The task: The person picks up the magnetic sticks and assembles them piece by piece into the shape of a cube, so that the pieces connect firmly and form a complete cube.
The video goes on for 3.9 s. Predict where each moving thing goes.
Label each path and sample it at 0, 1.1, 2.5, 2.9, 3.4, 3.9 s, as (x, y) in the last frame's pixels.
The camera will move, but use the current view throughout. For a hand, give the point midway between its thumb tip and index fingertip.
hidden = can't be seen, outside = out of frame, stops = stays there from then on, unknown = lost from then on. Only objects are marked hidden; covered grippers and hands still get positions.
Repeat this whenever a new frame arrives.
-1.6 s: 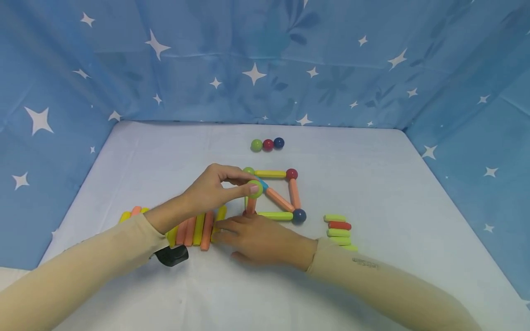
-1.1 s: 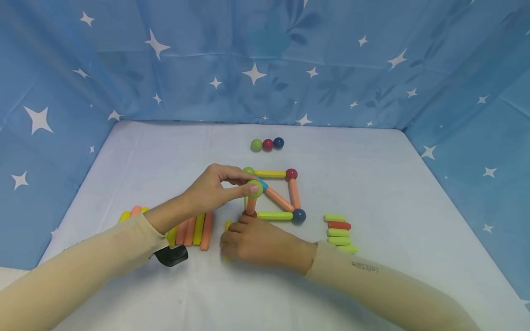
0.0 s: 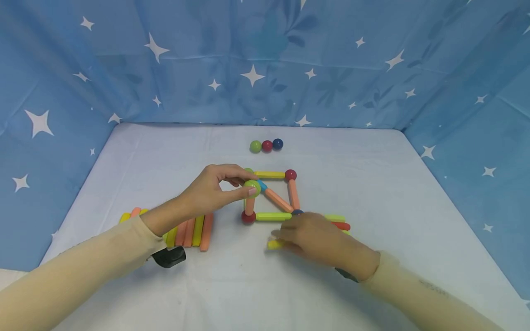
long yellow magnetic stick: (283, 244) (279, 191) (281, 192) (282, 191) stops
dark blue magnetic ball: (277, 144) (277, 144) (282, 145) (299, 156) (311, 175) (316, 195)
left hand: (260, 188) (271, 194) (271, 193) (269, 192) stops
right hand: (283, 243) (279, 193) (287, 148) (299, 157) (313, 177) (318, 197)

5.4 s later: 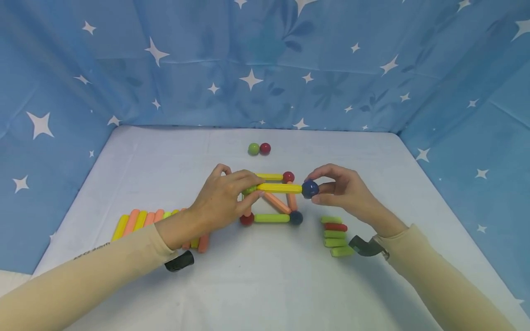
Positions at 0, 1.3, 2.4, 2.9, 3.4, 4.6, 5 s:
long orange magnetic stick: (204, 243) (206, 243) (281, 225) (301, 206) stops
short lime green magnetic stick: (332, 220) (332, 220) (332, 220) hidden hidden (327, 216) (282, 233)
right hand: (314, 191) (219, 252) (281, 231) (303, 208) (306, 207) (324, 224) (286, 236)

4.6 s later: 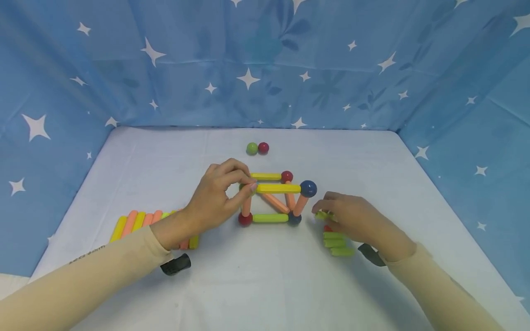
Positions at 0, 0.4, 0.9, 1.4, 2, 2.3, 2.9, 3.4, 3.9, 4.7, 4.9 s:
short lime green magnetic stick: (325, 215) (280, 233) (257, 213) stops
long yellow magnetic stick: (194, 241) (194, 241) (194, 241) (194, 241) (194, 241) (193, 235) (200, 254) (231, 272) (268, 220) (277, 204) (278, 204)
right hand: (322, 223) (284, 235) (267, 214) (273, 226) (216, 244) (209, 243) (214, 248) (246, 267) (288, 218) (287, 207) (287, 207)

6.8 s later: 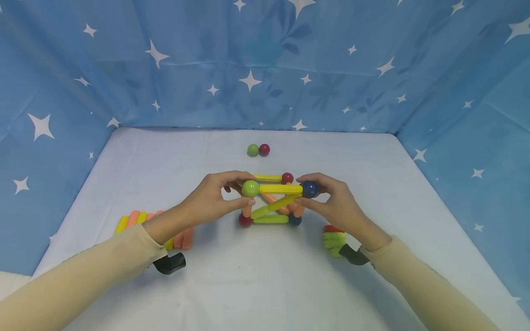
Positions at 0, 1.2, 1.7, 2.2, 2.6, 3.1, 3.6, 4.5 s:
magnetic stick and ball cube frame: (272, 200) (273, 192) (265, 187) (259, 185) stops
long yellow magnetic stick: (281, 189) (274, 181) (258, 172) (247, 164) (245, 160) stops
dark blue magnetic ball: (310, 189) (297, 197) (267, 195) (247, 186) (243, 182) stops
long orange magnetic stick: (299, 209) (288, 214) (260, 210) (243, 202) (239, 197) stops
short lime green magnetic stick: (260, 212) (255, 196) (249, 183) hidden hidden hidden hidden hidden
long yellow magnetic stick: (284, 201) (276, 197) (256, 189) hidden hidden hidden hidden hidden
row of long colored magnetic sticks: (149, 225) (149, 225) (149, 225) (149, 225) (149, 225) (149, 225) (149, 225) (182, 239)
long orange magnetic stick: (188, 238) (188, 238) (188, 238) (188, 238) (188, 238) (188, 238) (188, 238) (225, 242)
long orange magnetic stick: (179, 240) (179, 240) (179, 240) (179, 240) (179, 240) (179, 240) (179, 240) (215, 244)
left hand: (259, 192) (247, 195) (242, 152) (249, 153) (249, 151) (243, 148) (184, 184) (212, 224)
right hand: (301, 192) (290, 222) (265, 217) (249, 208) (247, 203) (252, 207) (282, 210) (289, 217)

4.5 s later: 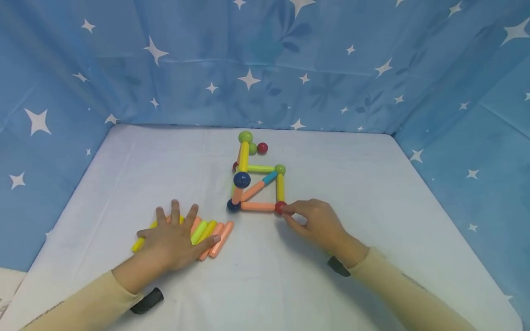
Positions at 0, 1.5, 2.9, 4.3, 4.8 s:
row of long colored magnetic sticks: (180, 235) (213, 245) stops
long orange magnetic stick: (222, 239) (269, 252) (263, 181) stops
red magnetic ball: (263, 148) (263, 148) (263, 148) (274, 151) (294, 160)
long orange magnetic stick: (212, 241) (244, 260) stops
left hand: (210, 222) (250, 185) stops
right hand: (286, 216) (282, 251) (280, 186) (284, 150) (295, 161)

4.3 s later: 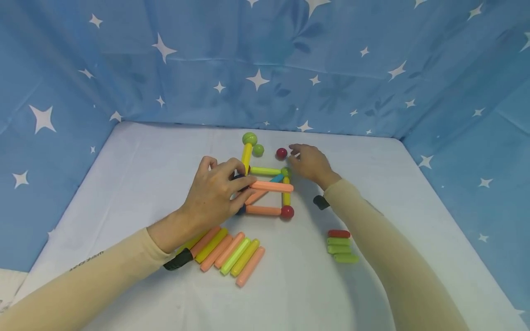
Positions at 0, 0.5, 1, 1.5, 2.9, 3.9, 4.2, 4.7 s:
red magnetic ball: (282, 154) (301, 163) (312, 185) (306, 197) (302, 189) stops
long orange magnetic stick: (251, 267) (251, 267) (251, 267) (251, 267) (248, 271) (300, 210) (296, 203) (294, 202)
right hand: (292, 153) (303, 164) (315, 186) (311, 200) (264, 266) (302, 217) (298, 208) (294, 209)

